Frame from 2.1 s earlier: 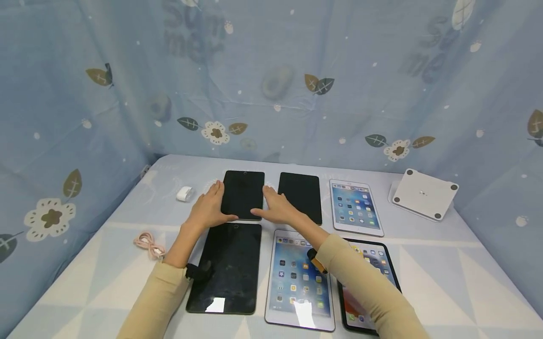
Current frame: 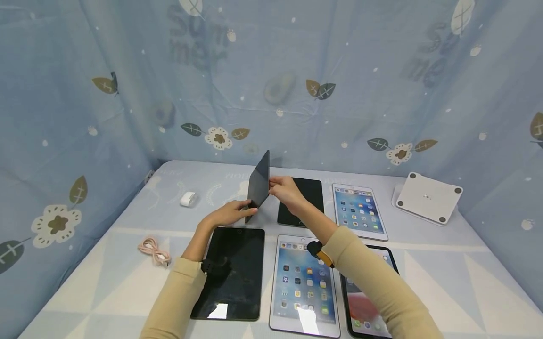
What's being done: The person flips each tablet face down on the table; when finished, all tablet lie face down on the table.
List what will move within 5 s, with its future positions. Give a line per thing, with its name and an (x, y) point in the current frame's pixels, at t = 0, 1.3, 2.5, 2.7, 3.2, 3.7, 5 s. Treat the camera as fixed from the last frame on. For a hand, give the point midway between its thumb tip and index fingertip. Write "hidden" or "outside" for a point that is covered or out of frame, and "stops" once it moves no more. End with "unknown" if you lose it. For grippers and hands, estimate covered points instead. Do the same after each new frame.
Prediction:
space gray tablet with black screen: (259, 185) (235, 184) (245, 194) stops
left hand: (252, 204) (222, 186) (225, 206) (224, 207) (238, 202) (281, 209) (286, 215)
right hand: (266, 185) (230, 206) (247, 226) (247, 226) (264, 204) (307, 201) (322, 206)

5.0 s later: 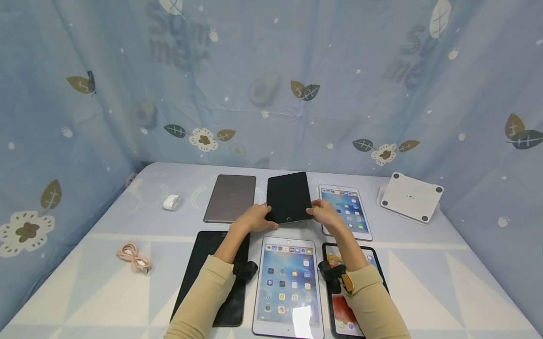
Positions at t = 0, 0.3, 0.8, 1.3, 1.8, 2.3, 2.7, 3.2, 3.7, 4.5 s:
space gray tablet with black screen: (288, 198) (296, 195) (300, 192) (286, 192) (278, 192) (278, 195) (282, 199) stops
left hand: (272, 217) (280, 218) (291, 218) (282, 187) (268, 194) (260, 204) (262, 211) (267, 210) (311, 217) (327, 222)
right hand: (308, 208) (314, 199) (312, 191) (287, 201) (280, 215) (284, 224) (293, 231) (296, 222) (353, 213) (364, 226)

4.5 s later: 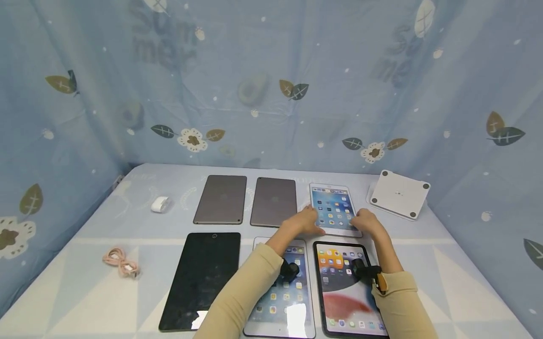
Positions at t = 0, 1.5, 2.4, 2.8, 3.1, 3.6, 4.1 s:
gold tablet with white bezel: (333, 209) (332, 198) (316, 198) (323, 202) (330, 205) (334, 207) (333, 209)
left hand: (318, 221) (334, 203) (312, 201) (313, 211) (317, 216) (317, 228) (315, 225)
right hand: (354, 223) (338, 198) (321, 217) (325, 220) (332, 226) (338, 228) (338, 220)

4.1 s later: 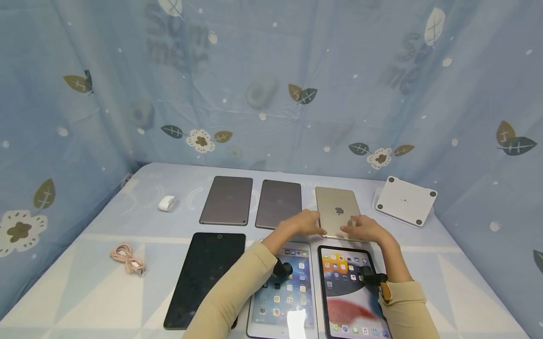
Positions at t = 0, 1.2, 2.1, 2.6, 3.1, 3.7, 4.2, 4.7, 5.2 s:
space gray tablet with black screen: (208, 279) (208, 279) (208, 279) (201, 275) (221, 267) (235, 264) (229, 261) (212, 261) (204, 261)
left hand: (320, 229) (209, 248) (204, 257) (200, 249) (222, 238) (235, 238) (234, 230) (216, 214) (204, 215)
right hand: (343, 225) (243, 219) (237, 246) (237, 232) (249, 218) (254, 213) (241, 211) (222, 233) (218, 242)

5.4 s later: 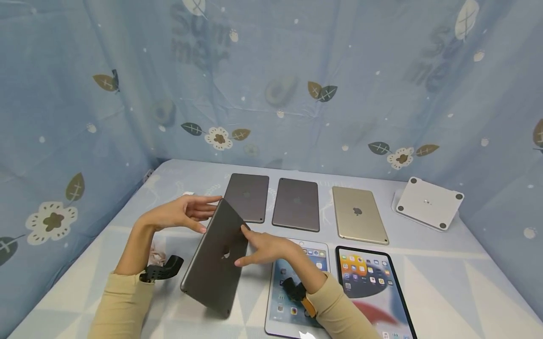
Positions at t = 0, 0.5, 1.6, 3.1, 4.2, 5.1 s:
space gray tablet with black screen: (217, 258) (223, 264) (227, 268) stops
gold tablet with white bezel: (300, 286) (300, 286) (300, 286) (296, 286) (318, 277) (293, 271)
left hand: (212, 214) (207, 233) (260, 231) (278, 261) (301, 256) (290, 229)
right hand: (235, 243) (246, 250) (284, 223) (325, 244) (326, 221) (288, 228)

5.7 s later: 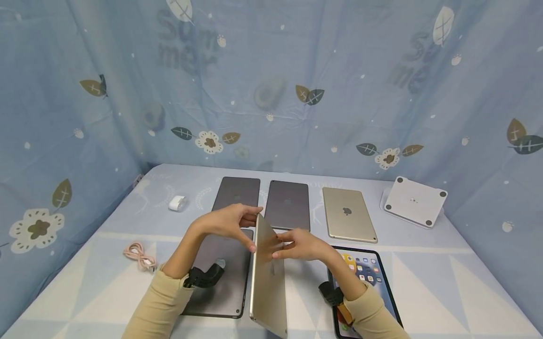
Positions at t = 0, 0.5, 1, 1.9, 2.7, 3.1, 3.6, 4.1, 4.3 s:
gold tablet with white bezel: (269, 276) (268, 276) (289, 280) stops
left hand: (260, 227) (257, 234) (269, 250) (271, 260) (316, 272) (337, 282) (333, 284) stops
right hand: (270, 248) (278, 250) (294, 259) (294, 266) (334, 240) (364, 257) (373, 263) (370, 255) (374, 252)

